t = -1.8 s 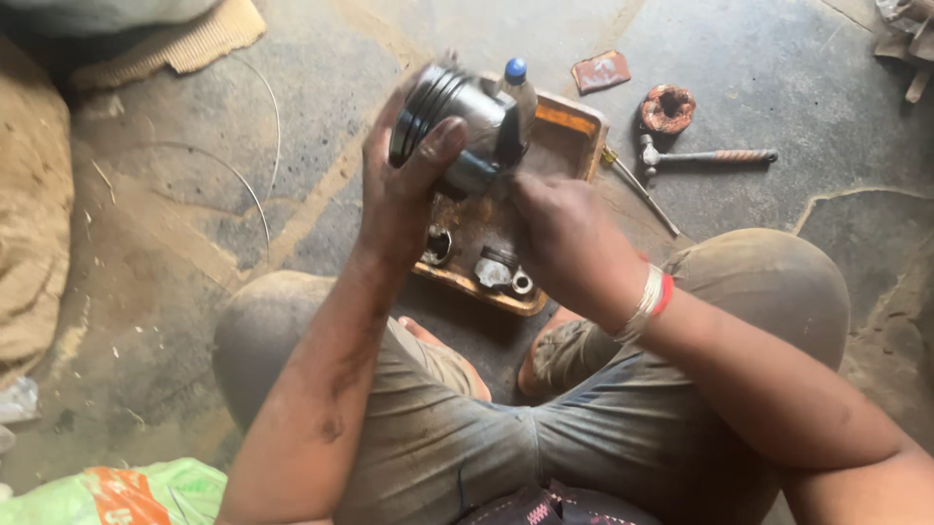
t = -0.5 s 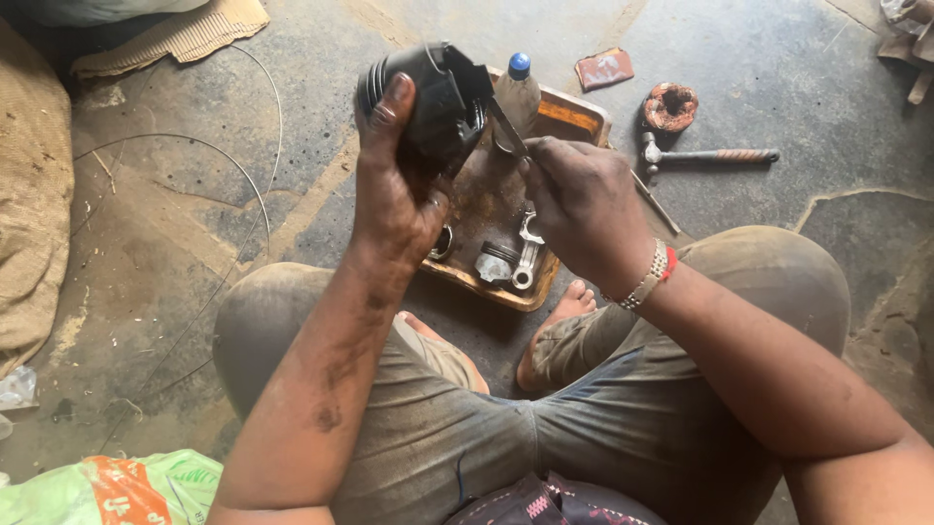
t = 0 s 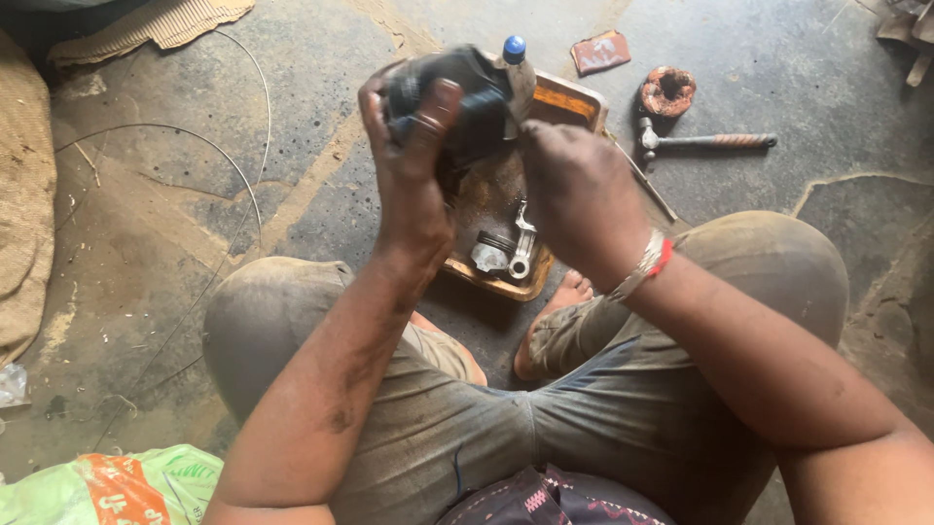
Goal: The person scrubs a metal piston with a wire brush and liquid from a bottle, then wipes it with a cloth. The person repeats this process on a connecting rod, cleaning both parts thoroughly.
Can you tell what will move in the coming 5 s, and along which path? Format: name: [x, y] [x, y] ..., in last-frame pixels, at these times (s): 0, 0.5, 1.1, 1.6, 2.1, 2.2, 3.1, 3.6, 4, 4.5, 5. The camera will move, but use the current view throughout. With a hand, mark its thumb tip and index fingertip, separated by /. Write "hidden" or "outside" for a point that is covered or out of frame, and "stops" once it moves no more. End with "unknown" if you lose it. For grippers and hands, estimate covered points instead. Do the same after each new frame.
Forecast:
large dark metal piston: [450, 105] [463, 128] [464, 127] [491, 143] [475, 139] [475, 136] [482, 145] [467, 146] [464, 139] [450, 135] [436, 127]
flat metal scraper blade: [517, 122] [528, 116] [524, 127] [554, 72] [553, 117] [553, 110] [555, 115] [537, 119] [528, 132] [516, 148] hidden
left hand: [442, 106]/[408, 73] [451, 117]/[397, 107] [431, 97]/[417, 96] [439, 102]/[482, 100] [426, 92]/[473, 90] [424, 93]/[472, 92] [431, 97]/[475, 90] [413, 92]/[467, 92] [440, 104]/[448, 94] [437, 98]/[440, 95] [424, 110]/[405, 82]
right hand: [532, 149]/[530, 152] [541, 143]/[544, 153] [539, 159]/[550, 167] [553, 102]/[576, 125] [567, 119]/[564, 109] [574, 115]/[581, 103] [538, 126]/[583, 121] [528, 125]/[569, 126] [542, 117]/[541, 120] [547, 131]/[527, 148] [520, 140]/[535, 137]

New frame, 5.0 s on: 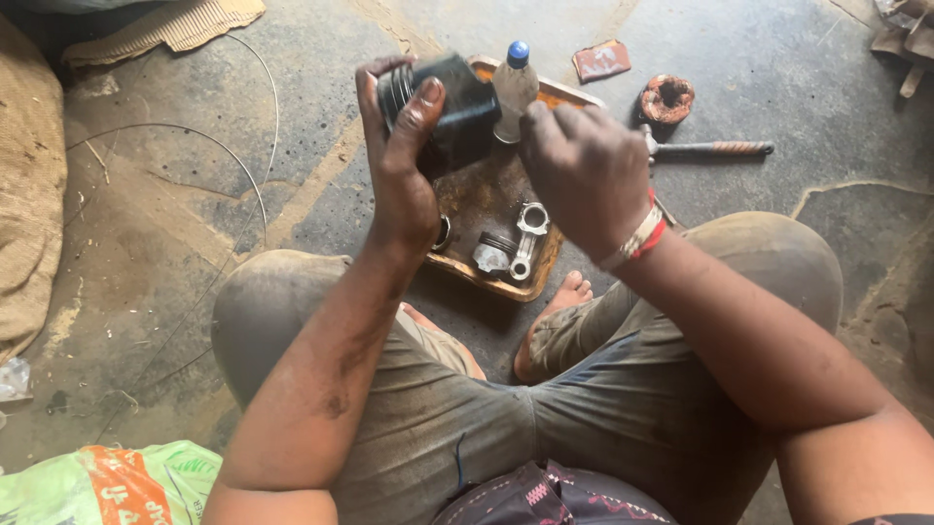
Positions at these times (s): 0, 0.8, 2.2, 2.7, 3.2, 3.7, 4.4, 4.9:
large dark metal piston: [441, 114] [455, 109] [420, 110] [406, 100] [421, 105] stops
flat metal scraper blade: hidden hidden [475, 151] [492, 139] [492, 154] [490, 151] [487, 149] [519, 127]
left hand: [430, 95]/[412, 71] [393, 71]/[441, 67] [342, 102]/[387, 75] [325, 106]/[369, 67] [349, 113]/[372, 80] [350, 107]/[402, 87] [348, 104]/[394, 78] [353, 86]/[419, 77]
right hand: [522, 129]/[536, 126] [530, 104]/[546, 109] [494, 177]/[498, 197] [509, 159]/[516, 162] [504, 160]/[527, 166] [499, 166]/[531, 172] [492, 176]/[538, 174] [530, 140]/[544, 145]

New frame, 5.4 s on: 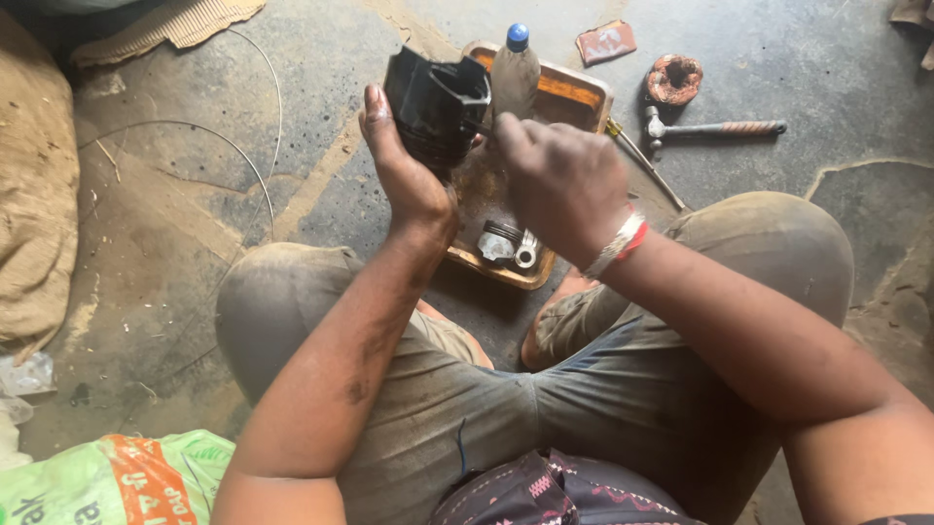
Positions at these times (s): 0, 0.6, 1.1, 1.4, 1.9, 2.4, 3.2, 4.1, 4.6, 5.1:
large dark metal piston: [436, 106] [427, 107] [436, 92] [430, 98] [440, 94] [419, 92] [445, 100] [443, 102] [443, 104] [427, 97]
flat metal scraper blade: [485, 131] [481, 134] [483, 138] [485, 129] [468, 139] [475, 136] [488, 131] [487, 139] [496, 135] [493, 131]
left hand: [367, 93]/[397, 81] [350, 100]/[403, 78] [353, 90]/[377, 57] [360, 91]/[380, 71] [373, 81]/[355, 78] [358, 80]/[385, 74] [365, 78]/[414, 61] [367, 82]/[427, 73] [367, 84]/[431, 79] [347, 86]/[416, 68]
right hand: [510, 140]/[516, 145] [486, 155]/[503, 174] [496, 145]/[504, 171] [492, 138]/[509, 172] [478, 156]/[486, 143] [513, 144]/[534, 149] [498, 140]/[514, 152] [495, 143]/[504, 153] [493, 133]/[514, 156] [497, 140]/[522, 157]

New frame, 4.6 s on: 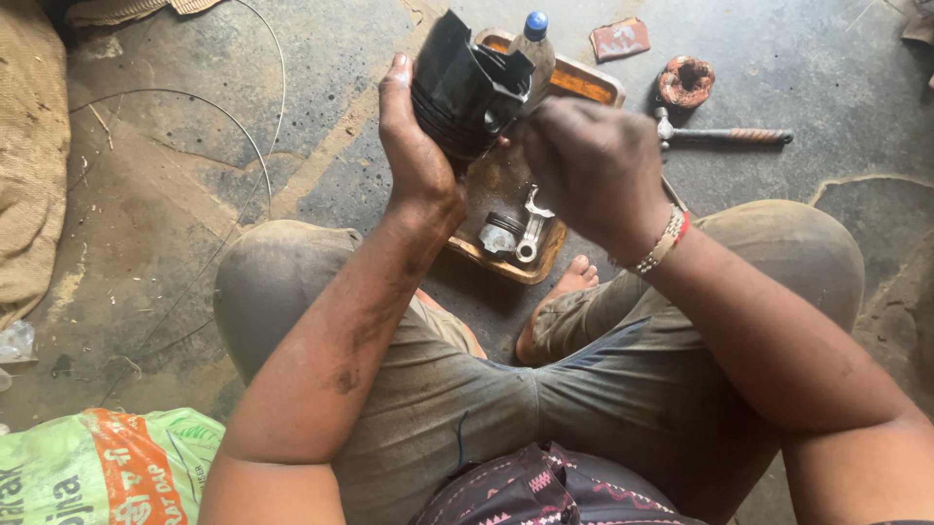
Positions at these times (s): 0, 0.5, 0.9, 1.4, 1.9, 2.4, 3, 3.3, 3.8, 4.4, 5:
large dark metal piston: [467, 89] [452, 79] [449, 77] [482, 136] [476, 123] [468, 135] [494, 140] [485, 139] [479, 149] [493, 162] [493, 174]
flat metal scraper blade: [522, 122] [520, 119] [536, 110] [560, 98] [560, 93] [554, 138] [554, 136] [563, 116] [580, 107] [567, 147] [579, 140]
left hand: [392, 61]/[456, 62] [372, 61]/[443, 49] [365, 58]/[438, 36] [429, 113]/[467, 66] [406, 77]/[463, 52] [396, 91]/[463, 63] [453, 130]/[474, 67] [436, 130]/[458, 57] [462, 183]/[466, 71] [480, 203]/[479, 92] [521, 224]/[500, 124]
right hand: [519, 120]/[538, 146] [524, 127]/[547, 146] [533, 119]/[558, 149] [558, 114]/[586, 118] [576, 116]/[585, 122] [562, 145]/[578, 160] [557, 142]/[577, 143] [580, 109]/[595, 136] [578, 117]/[599, 159] [575, 149]/[568, 160] [590, 145]/[608, 162]

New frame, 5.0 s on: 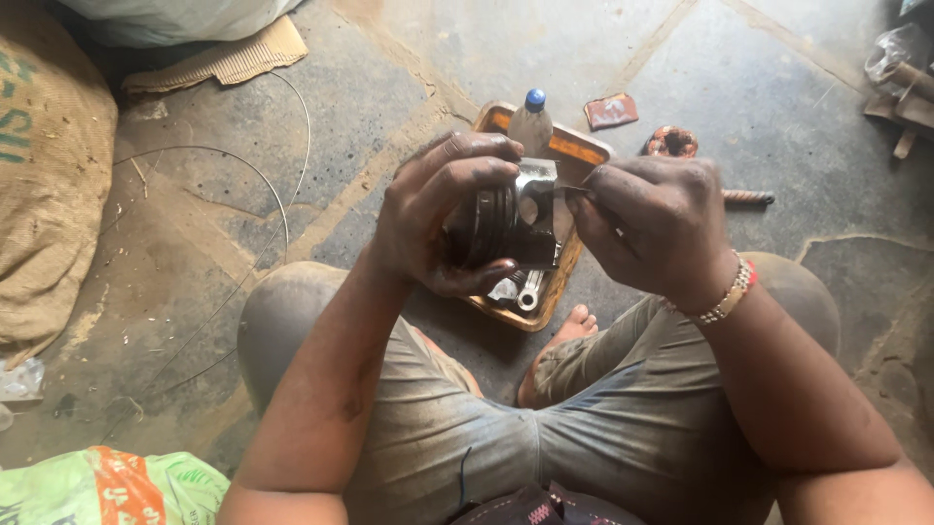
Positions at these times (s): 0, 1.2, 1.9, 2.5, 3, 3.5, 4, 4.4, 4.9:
large dark metal piston: [504, 213] [436, 119] [425, 126] [484, 174] [478, 163] [485, 155] [501, 172] [498, 167] [514, 155]
flat metal scraper blade: [575, 190] [492, 249] stops
plastic bottle with blue cap: [531, 127] [531, 127] [518, 67] [582, 33] [552, 78] [539, 94] [538, 128] stops
left hand: [527, 257]/[511, 172] [419, 94]/[417, 88] [386, 90]/[415, 98] [461, 134]/[461, 154] [447, 125]/[494, 131] [456, 116]/[502, 132] [499, 145]/[484, 142] [514, 199]/[505, 139] [504, 182]/[504, 126]
right hand: [585, 192]/[601, 207] [523, 151]/[581, 117] [504, 87]/[530, 25] [521, 101]/[508, 92] [516, 107]/[496, 83] [537, 113]/[550, 57] [520, 138]/[550, 108] [519, 150]/[557, 109] [523, 136]/[519, 140]

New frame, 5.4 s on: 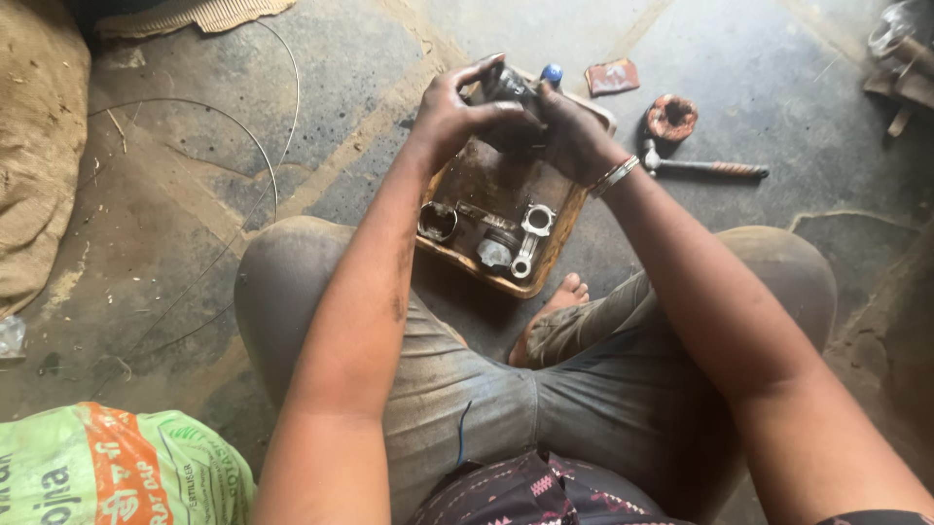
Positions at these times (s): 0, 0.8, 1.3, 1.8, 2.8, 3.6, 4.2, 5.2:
large dark metal piston: [511, 111] [512, 78] [490, 102] [496, 119] [515, 110] [505, 114] [512, 111] [504, 134]
plastic bottle with blue cap: [547, 88] [547, 88] [547, 88] [559, 133] [523, 12] [481, 24] [495, 29] [548, 99]
left hand: [521, 117]/[494, 66] [519, 119]/[511, 55] [518, 136]/[468, 73] [514, 156]/[473, 91] [548, 142]/[516, 85] [542, 134]/[515, 83] [549, 140]/[511, 69] [518, 174]/[493, 102]
right hand: [545, 85]/[515, 97] [502, 143]/[522, 66] [554, 93]/[570, 63] [564, 156]/[567, 145] [505, 52]/[521, 16] [483, 61]/[499, 18] [490, 47]/outside [532, 89]/[557, 98]

